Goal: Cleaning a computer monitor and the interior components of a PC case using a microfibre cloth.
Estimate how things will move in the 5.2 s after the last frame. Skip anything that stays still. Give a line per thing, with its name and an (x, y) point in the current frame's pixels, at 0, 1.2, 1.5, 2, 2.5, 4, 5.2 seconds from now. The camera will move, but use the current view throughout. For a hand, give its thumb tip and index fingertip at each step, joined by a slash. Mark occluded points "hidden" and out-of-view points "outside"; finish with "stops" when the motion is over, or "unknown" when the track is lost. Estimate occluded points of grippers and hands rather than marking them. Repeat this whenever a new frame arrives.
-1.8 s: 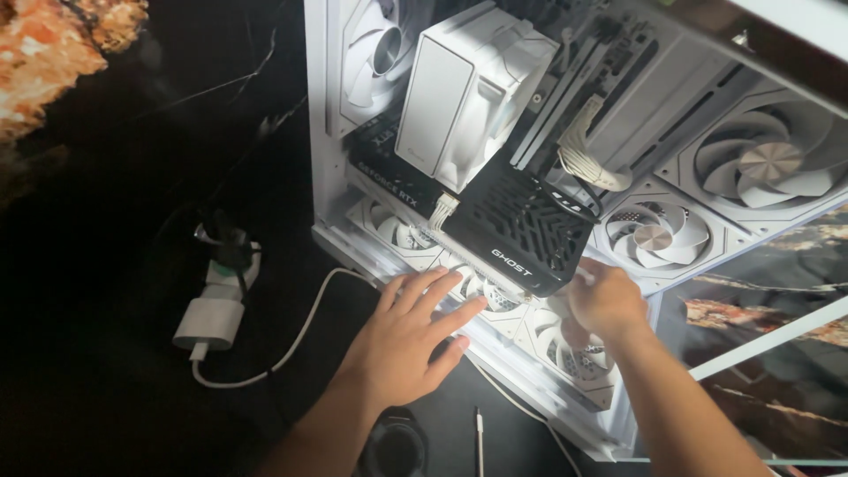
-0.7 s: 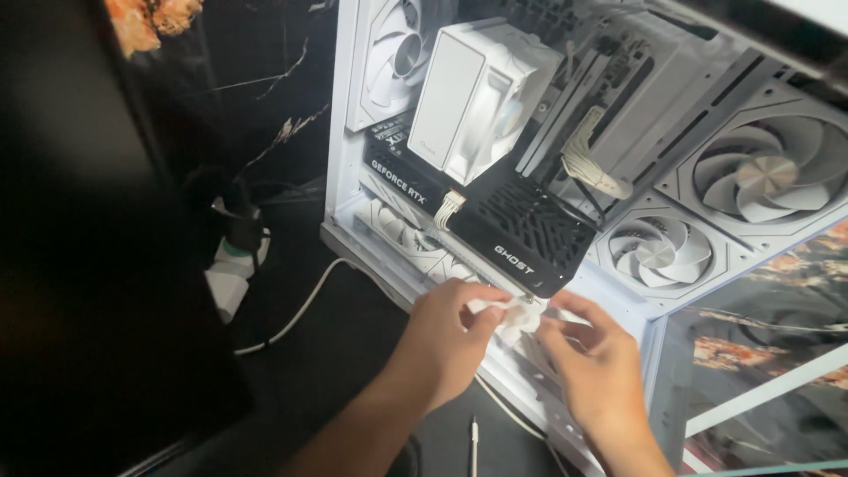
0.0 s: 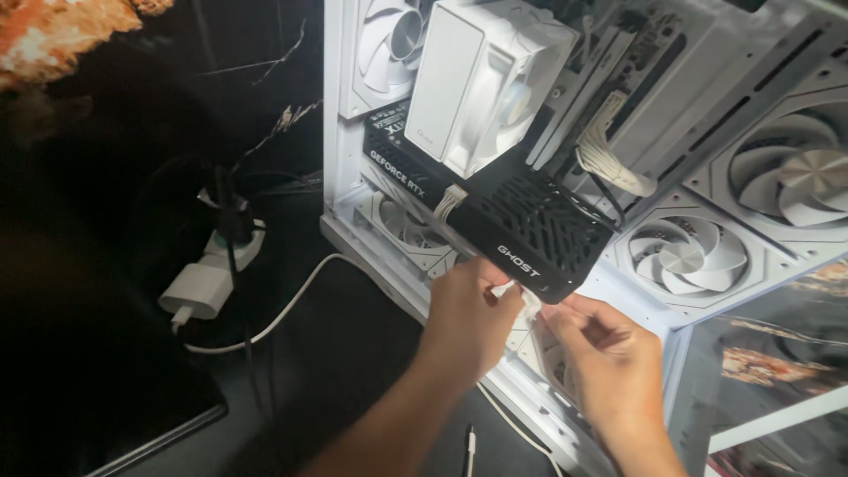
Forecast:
crumpled white wipe: (526, 303) (474, 243) (465, 240) (484, 358) (455, 347) (413, 271) hidden
left hand: (523, 291)/(514, 287) (470, 237)/(459, 242) (455, 252)/(449, 256) (443, 345)/(442, 336) (385, 344)/(377, 306) (373, 345)/(356, 308) (385, 364)/(388, 327)
right hand: (557, 316)/(553, 302) (571, 315)/(570, 305) (592, 327)/(595, 308) (489, 355)/(495, 329) (475, 351)/(466, 331) (402, 287)/(413, 290) (349, 244)/(351, 218)

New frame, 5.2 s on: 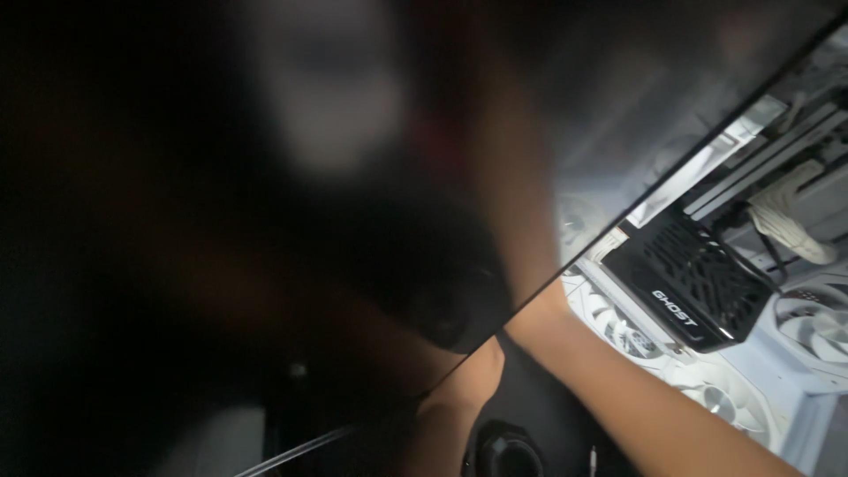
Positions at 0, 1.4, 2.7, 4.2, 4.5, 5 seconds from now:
crumpled white wipe: hidden (599, 459) hidden outside hidden hidden
left hand: (484, 368)/(489, 334) (504, 379)/(527, 321) (498, 370)/(518, 319) (495, 376)/(516, 324) (497, 382)/(515, 329) (499, 383)/(515, 331)
right hand: (491, 266)/(491, 240) outside/(620, 465) outside outside outside (549, 403)/(583, 423)

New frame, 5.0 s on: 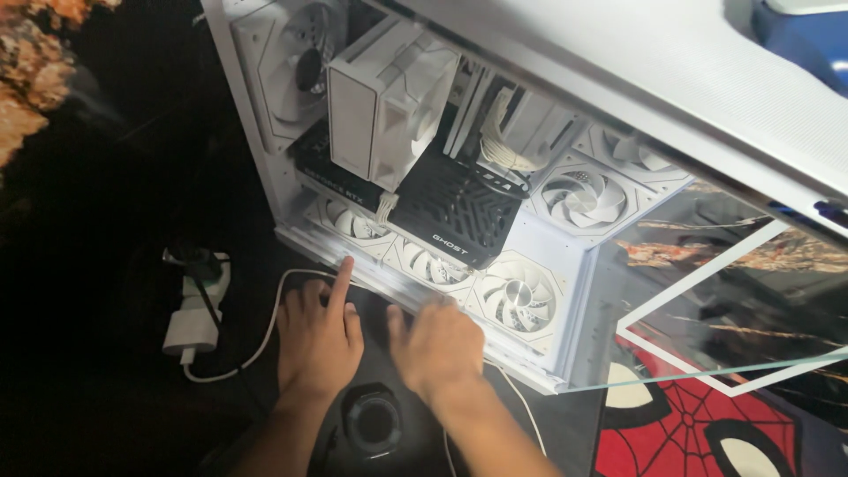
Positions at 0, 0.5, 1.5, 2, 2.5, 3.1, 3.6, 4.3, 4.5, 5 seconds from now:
crumpled white wipe: hidden hidden (409, 299) (412, 339) (395, 337) (393, 336) (577, 426) outside outside (627, 471)
left hand: (352, 310)/(345, 257) (349, 310)/(343, 256) (344, 312)/(341, 258) (371, 300)/(332, 252) (367, 294)/(330, 257) (341, 279)/(328, 260) (342, 289)/(337, 289) (655, 418)/(660, 434) (585, 381)/(592, 392) (485, 366)/(475, 368)
right hand: (392, 307)/(436, 311) (381, 283)/(404, 308) (422, 332)/(415, 295) (431, 396)/(421, 346) (434, 395)/(417, 353) (381, 354)/(378, 341) (590, 446)/(593, 421) outside outside (643, 476)/(632, 467)

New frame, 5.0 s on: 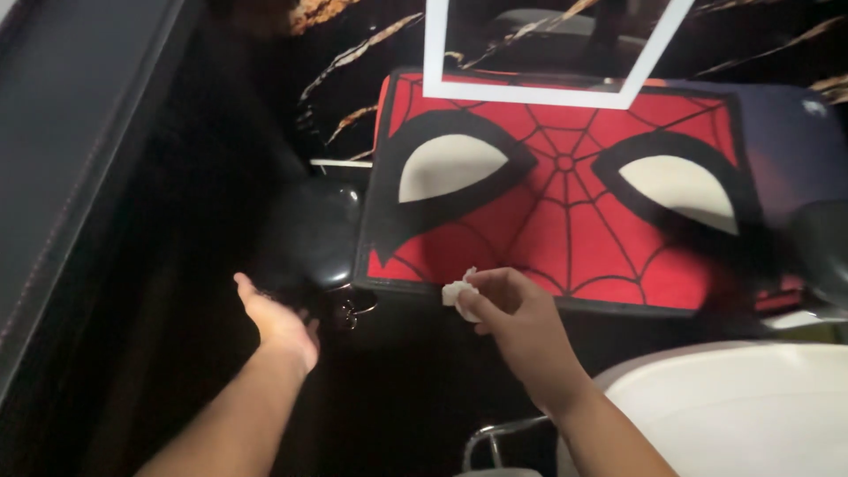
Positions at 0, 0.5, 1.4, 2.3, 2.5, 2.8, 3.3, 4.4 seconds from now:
crumpled white wipe: (460, 295) (445, 311) (437, 312) (300, 269) hidden hidden hidden hidden
glossy black trash bin lid: (313, 235) (313, 235) (313, 256) (309, 227) (307, 229) (347, 223) stops
left hand: (239, 272)/(278, 281) (238, 281)/(279, 290) (225, 332)/(275, 321) (182, 302)/(244, 263) (189, 308)/(250, 280) (204, 309)/(265, 290) (260, 77)/(328, 97) unknown
right hand: (465, 290)/(463, 285) (451, 307)/(449, 299) (442, 308)/(442, 300) (383, 282)/(389, 262) (423, 272)/(420, 259) (463, 280)/(456, 270) (558, 209)/(540, 200) unknown

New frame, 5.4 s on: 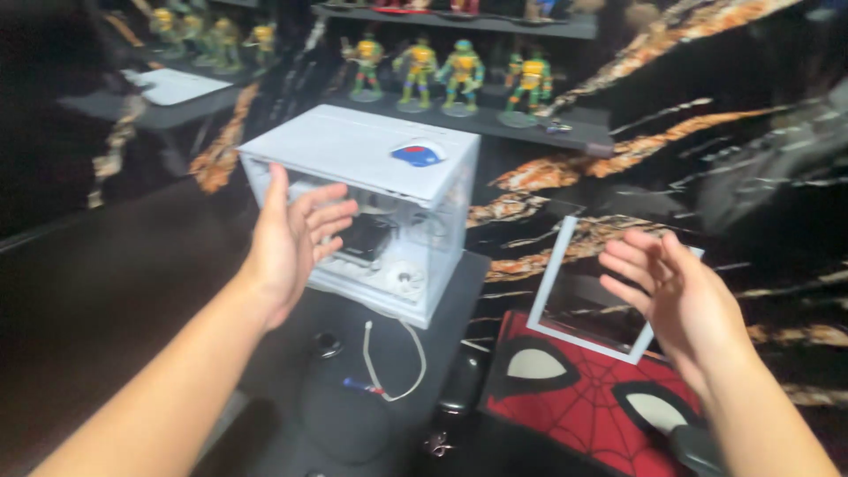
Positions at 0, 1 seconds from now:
left hand: (269, 164)/(346, 185) (153, 357)/(203, 353)
right hand: (671, 231)/(624, 235) (403, 336)/(392, 338)

